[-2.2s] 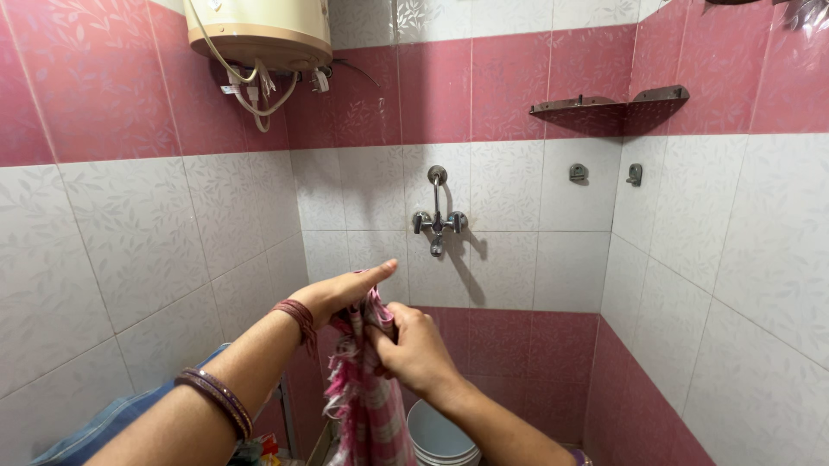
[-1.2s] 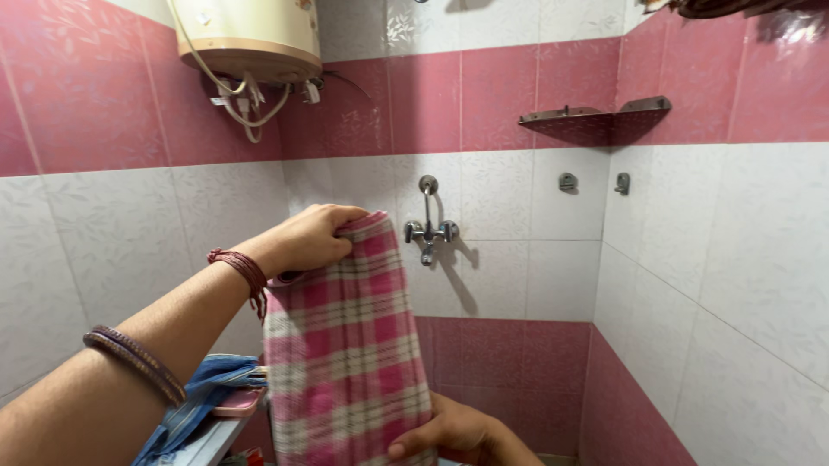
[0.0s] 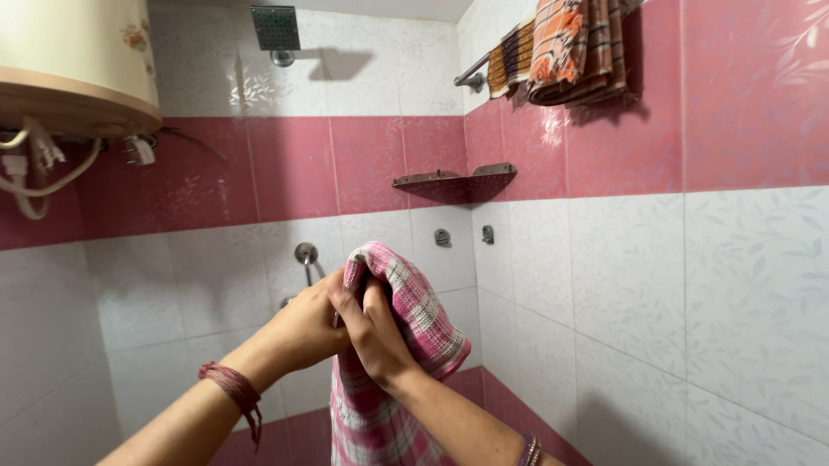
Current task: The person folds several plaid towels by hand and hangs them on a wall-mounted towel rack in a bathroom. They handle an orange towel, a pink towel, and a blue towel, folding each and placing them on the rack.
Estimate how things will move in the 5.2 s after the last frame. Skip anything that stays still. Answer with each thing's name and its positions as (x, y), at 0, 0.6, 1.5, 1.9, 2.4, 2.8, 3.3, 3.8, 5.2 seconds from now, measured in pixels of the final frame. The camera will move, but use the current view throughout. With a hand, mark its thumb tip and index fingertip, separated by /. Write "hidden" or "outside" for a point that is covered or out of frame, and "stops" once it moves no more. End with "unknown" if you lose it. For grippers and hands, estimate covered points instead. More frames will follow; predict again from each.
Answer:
pink and white plaid towel: (395, 337) (450, 258) (555, 209) (508, 242) (508, 189) (499, 144) (499, 109) (499, 100) (526, 102)
left hand: (356, 324)/(360, 284) (385, 232)/(367, 221) (464, 156)/(461, 165) (467, 143)/(463, 149) (485, 123)/(481, 127) (465, 129)/(466, 130) (490, 110)/(487, 102) (493, 88)/(487, 79) (512, 16)/(507, 27)
right hand: (339, 285)/(351, 268) (400, 257)/(413, 238) (443, 216)/(465, 190) (483, 196)/(516, 168) (477, 174)/(479, 158) (474, 115)/(477, 100) (485, 86)/(489, 72) (480, 62)/(488, 49) (545, 52)/(548, 31)

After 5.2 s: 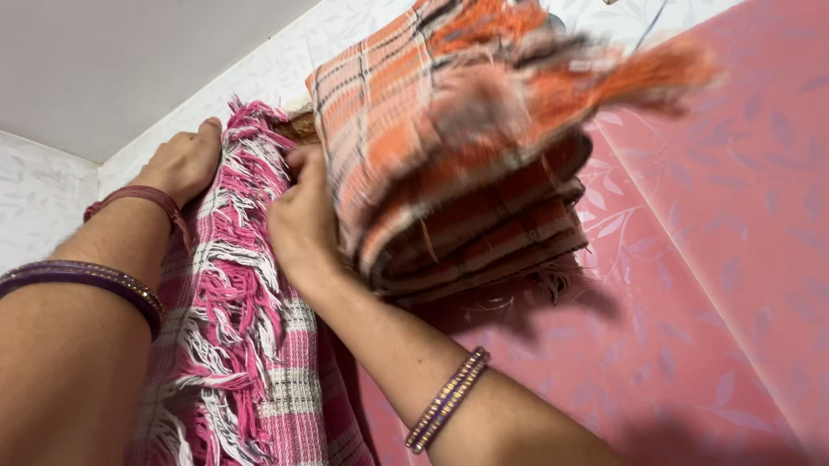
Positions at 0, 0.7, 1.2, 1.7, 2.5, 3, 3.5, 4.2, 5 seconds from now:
pink and white plaid towel: (240, 298) (239, 276) (221, 288) (238, 309) (207, 330) (195, 336) (205, 301) (231, 279) (249, 301)
small brown and cream striped towel: (303, 127) (303, 127) (289, 139) (258, 151) (249, 162) (174, 168) outside (374, 425) (370, 404)
left hand: (209, 121)/(199, 147) (202, 101)/(201, 132) (275, 155)/(247, 108) (226, 146)/(225, 123) (213, 155)/(206, 131) (207, 146)/(218, 126) (201, 169)/(206, 134) (264, 74)/(266, 94) (288, 185)/(260, 131)
right hand: (283, 198)/(289, 160) (275, 170)/(252, 172) (270, 177)/(276, 157) (283, 203)/(277, 196) (219, 195)/(239, 202) (168, 204)/(187, 220) outside outside/(310, 459) (310, 220)/(355, 202)

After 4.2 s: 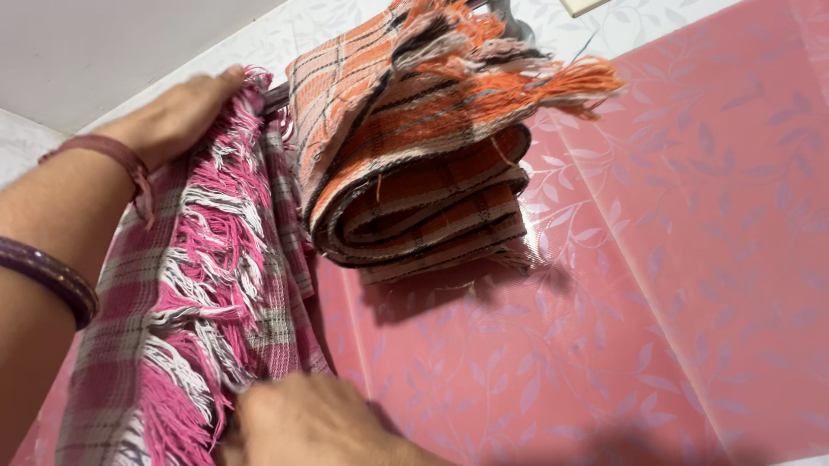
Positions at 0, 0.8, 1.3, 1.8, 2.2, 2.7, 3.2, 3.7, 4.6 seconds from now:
pink and white plaid towel: (207, 265) (219, 293) (175, 252) (90, 206) (134, 195) (146, 240) (53, 288) stops
small brown and cream striped towel: (348, 401) (344, 392) (316, 405) outside outside outside outside hidden hidden
left hand: (243, 72)/(243, 92) (263, 181)/(235, 127) (243, 227)/(168, 114) (190, 173)/(120, 96) (237, 195)/(194, 126) (300, 292)/(206, 231) (151, 384)/(132, 357) outside outside
right hand: (240, 447)/(281, 438) (284, 216)/(329, 200) (258, 215)/(274, 223) (232, 272)/(233, 280) (299, 249)/(279, 279) (292, 295)/(289, 292) outside outside unknown

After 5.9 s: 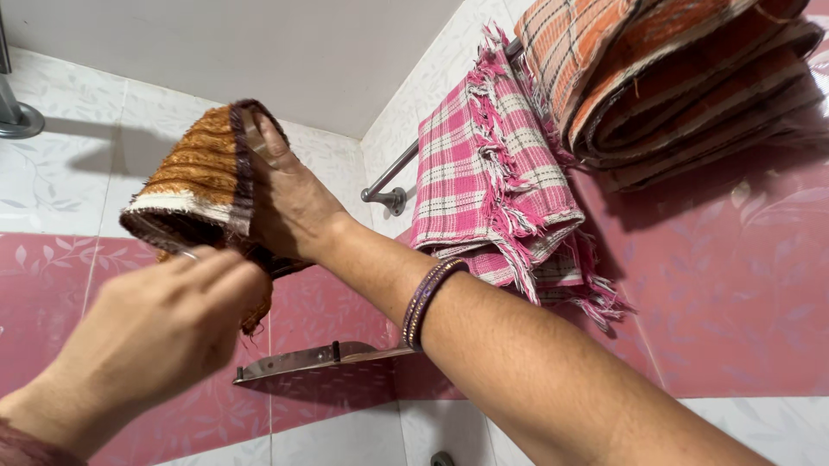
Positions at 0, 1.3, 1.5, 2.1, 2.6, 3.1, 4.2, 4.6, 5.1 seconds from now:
small brown and cream striped towel: (201, 188) (353, 210) (370, 225) (365, 178) stops
left hand: (236, 289)/(237, 291) (253, 242)/(248, 245) (259, 219)/(252, 218) (252, 209)/(248, 203) (322, 244)/(306, 236) (352, 312)/(334, 318) unknown
right hand: (237, 206)/(202, 152) (351, 193)/(370, 171) (348, 210)/(368, 181) (277, 249)/(292, 233) (349, 347)/(369, 325) outside unknown

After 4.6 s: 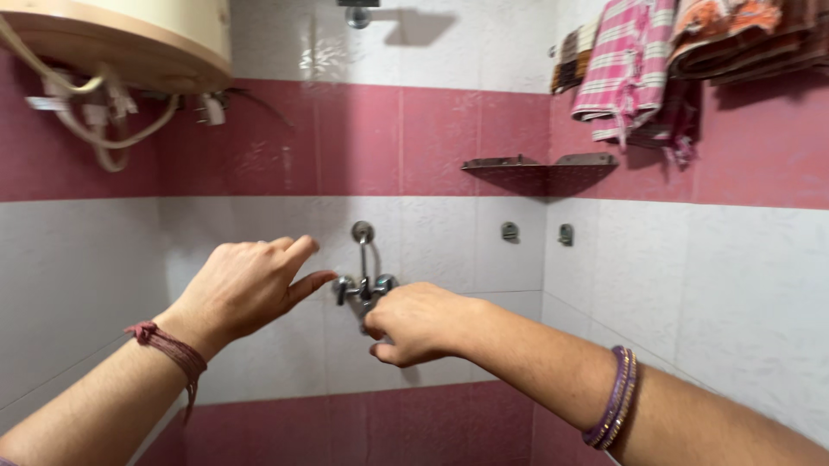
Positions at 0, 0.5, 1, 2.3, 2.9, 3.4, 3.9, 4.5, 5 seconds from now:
left hand: (330, 278)/(299, 259) (209, 390)/(159, 390) outside outside outside outside outside outside outside/(177, 456)
right hand: (381, 353)/(390, 342) (331, 419)/(345, 400) outside outside outside outside outside (179, 464)/(210, 364) (344, 434)/(336, 406)

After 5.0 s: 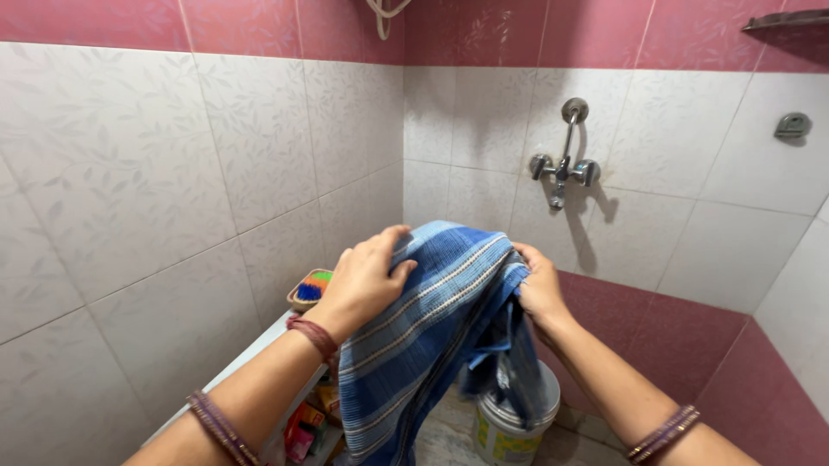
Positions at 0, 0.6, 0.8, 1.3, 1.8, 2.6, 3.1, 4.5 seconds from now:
blue plaid towel: (427, 317) (466, 382) (482, 394) (449, 374) (472, 346) (444, 347) (464, 349) (480, 356)
left hand: (415, 260)/(405, 230) (427, 319)/(418, 309) (449, 320)/(436, 306) (402, 278)/(400, 285) (416, 231)/(408, 233) (399, 201)/(391, 197) (428, 248)/(436, 237) (362, 312)/(364, 308)
right hand: (501, 264)/(499, 245) (473, 269)/(467, 260) (445, 278)/(440, 267) (503, 275)/(490, 263) (566, 283)/(558, 267) (497, 267)/(493, 257) (478, 217)/(464, 225) (549, 201)/(541, 212)

